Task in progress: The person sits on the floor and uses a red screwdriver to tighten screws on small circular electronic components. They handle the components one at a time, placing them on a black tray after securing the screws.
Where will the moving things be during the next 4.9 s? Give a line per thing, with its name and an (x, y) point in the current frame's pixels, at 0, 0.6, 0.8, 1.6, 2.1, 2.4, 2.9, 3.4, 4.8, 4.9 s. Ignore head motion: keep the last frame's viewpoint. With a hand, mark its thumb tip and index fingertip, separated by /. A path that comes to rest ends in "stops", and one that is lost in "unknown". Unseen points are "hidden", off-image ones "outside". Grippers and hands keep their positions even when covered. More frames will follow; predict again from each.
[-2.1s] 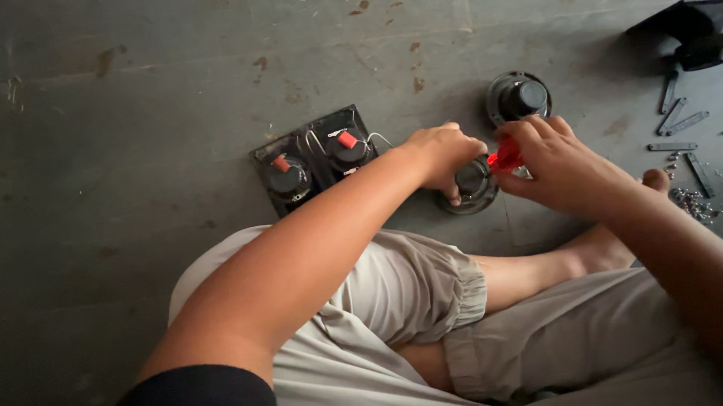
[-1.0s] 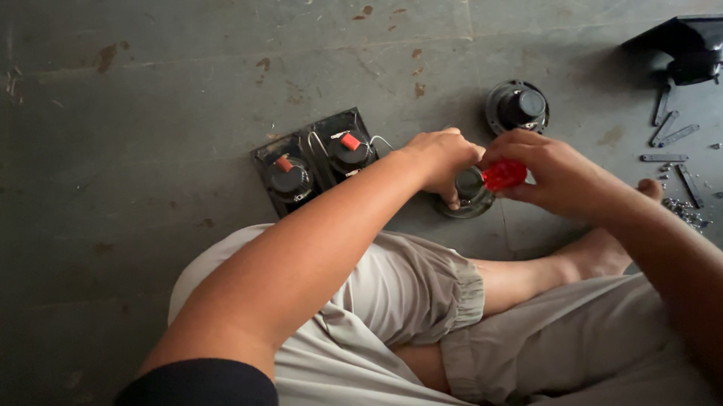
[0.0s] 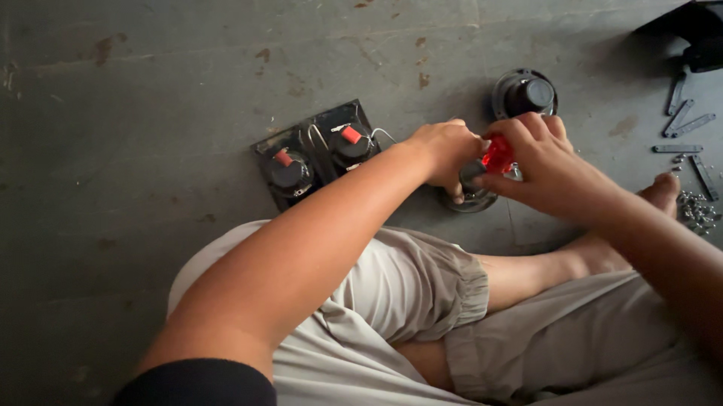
red-handled screwdriver: (497, 156) (509, 146) (511, 150) (507, 173) (504, 164) (503, 155) (510, 148) (503, 150) (506, 185) (506, 185)
small round black speaker: (469, 182) (472, 182) (473, 182) (470, 181) (469, 180) (470, 181) (470, 180) (471, 180) (481, 130) (489, 129)
left hand: (456, 202)/(483, 156) (455, 203)/(483, 155) (455, 202)/(486, 153) (453, 202)/(482, 153) (453, 202)/(486, 151) (455, 202)/(481, 155) (453, 202)/(483, 149) (454, 201)/(484, 157) (462, 157)/(469, 104) (463, 148)/(480, 105)
right hand: (485, 185)/(492, 136) (493, 170)/(504, 120) (500, 159)/(507, 128) (505, 189)/(496, 164) (501, 160)/(515, 150) (487, 170)/(505, 110) (502, 161)/(511, 132) (491, 155)/(523, 136) (511, 145)/(501, 141) (514, 136)/(506, 128)

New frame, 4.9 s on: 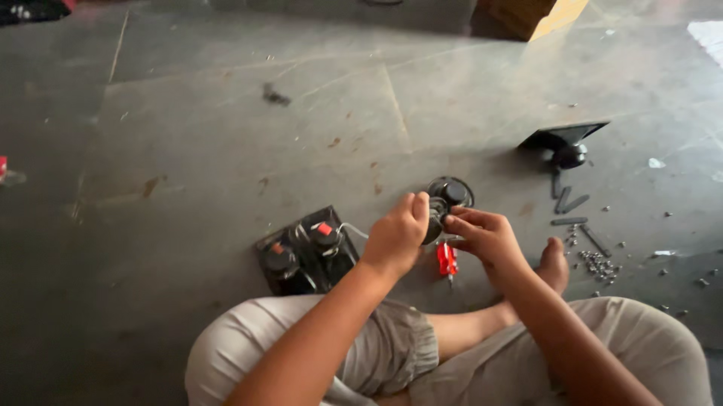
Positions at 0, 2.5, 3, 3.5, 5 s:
small round black speaker: (435, 219) hidden hidden (453, 217) (441, 231)
right hand: (455, 222)/(451, 217) (481, 204)/(475, 209) (488, 206)/(483, 208) (465, 202)/(469, 201) (456, 220)/(450, 211)

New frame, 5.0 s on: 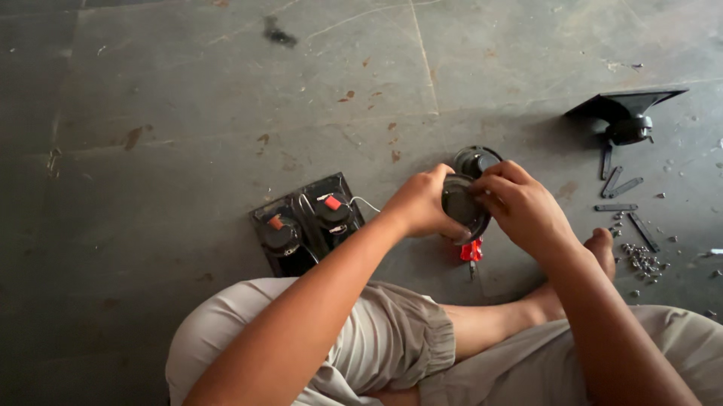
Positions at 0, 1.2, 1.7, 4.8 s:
red-handled screwdriver: (471, 251) (462, 244) (476, 230) (491, 209)
small round black speaker: (463, 208) (438, 186) (415, 219) (419, 223)
left hand: (462, 236)/(452, 177) (441, 211)/(416, 156) (414, 244)/(407, 191) outside
right hand: (482, 197)/(476, 186) (462, 226)/(479, 232) (464, 229)/(474, 237) (482, 207)/(499, 208)

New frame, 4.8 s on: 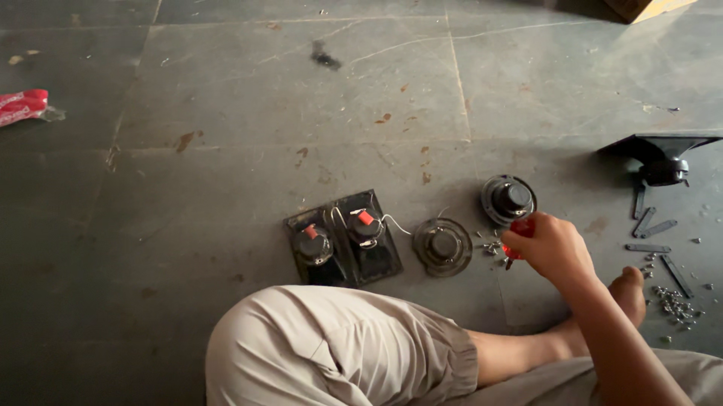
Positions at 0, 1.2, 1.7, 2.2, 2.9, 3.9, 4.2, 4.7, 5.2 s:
red-handled screwdriver: (517, 238) (478, 230) (478, 227) (481, 228) (482, 228) (470, 237) (466, 235) (465, 239) (457, 236)
small round black speaker: (442, 246) (439, 244) (442, 242) (445, 243) (450, 245) (457, 250) (459, 253) (455, 254) (447, 251)
left hand: outside (434, 274)/(440, 204) (442, 267)/(440, 214) (444, 268)/(444, 215) (433, 257)/(452, 218) (442, 248)/(453, 221) (444, 250)/(453, 222) (436, 254)/(450, 222) (430, 261)/(446, 222)
right hand: (507, 235)/(524, 238) (480, 221)/(478, 218) (477, 224)/(480, 219) (476, 225)/(482, 219) (479, 227)/(485, 214) (466, 241)/(473, 230) (476, 247)/(459, 229) (473, 241)/(465, 222) (457, 236)/(459, 221)

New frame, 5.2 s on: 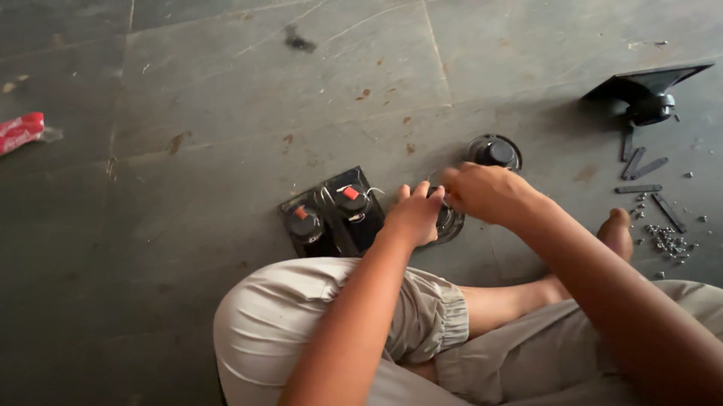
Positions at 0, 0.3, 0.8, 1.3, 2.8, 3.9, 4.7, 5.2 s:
red-handled screwdriver: (450, 201) (445, 200) (438, 195) (446, 197) hidden (447, 192) (451, 185) (442, 183)
left hand: (429, 230)/(442, 190) (429, 236)/(436, 196) (423, 239)/(430, 199) (421, 240)/(433, 195) (427, 239)/(439, 195) (428, 238)/(437, 190) (426, 238)/(438, 188) (427, 238)/(436, 196)
right hand: (450, 202)/(452, 187) (446, 211)/(437, 189) (441, 204)/(432, 187) (450, 205)/(431, 195) (437, 207)/(445, 191) (441, 199)/(455, 183) (445, 200)/(438, 181) (433, 201)/(434, 173)

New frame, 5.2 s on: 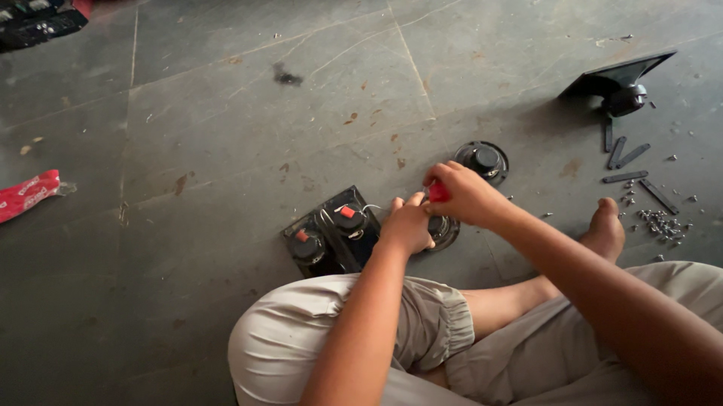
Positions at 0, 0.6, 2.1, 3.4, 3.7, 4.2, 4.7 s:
red-handled screwdriver: (437, 193) (442, 198) (447, 208) (455, 202) (449, 202) (439, 201) (452, 209)
right hand: (430, 211)/(428, 183) (435, 208)/(434, 190) (442, 210)/(451, 186) (451, 197)/(479, 209) (441, 204)/(455, 192) (441, 205)/(458, 197) (449, 213)/(462, 190)

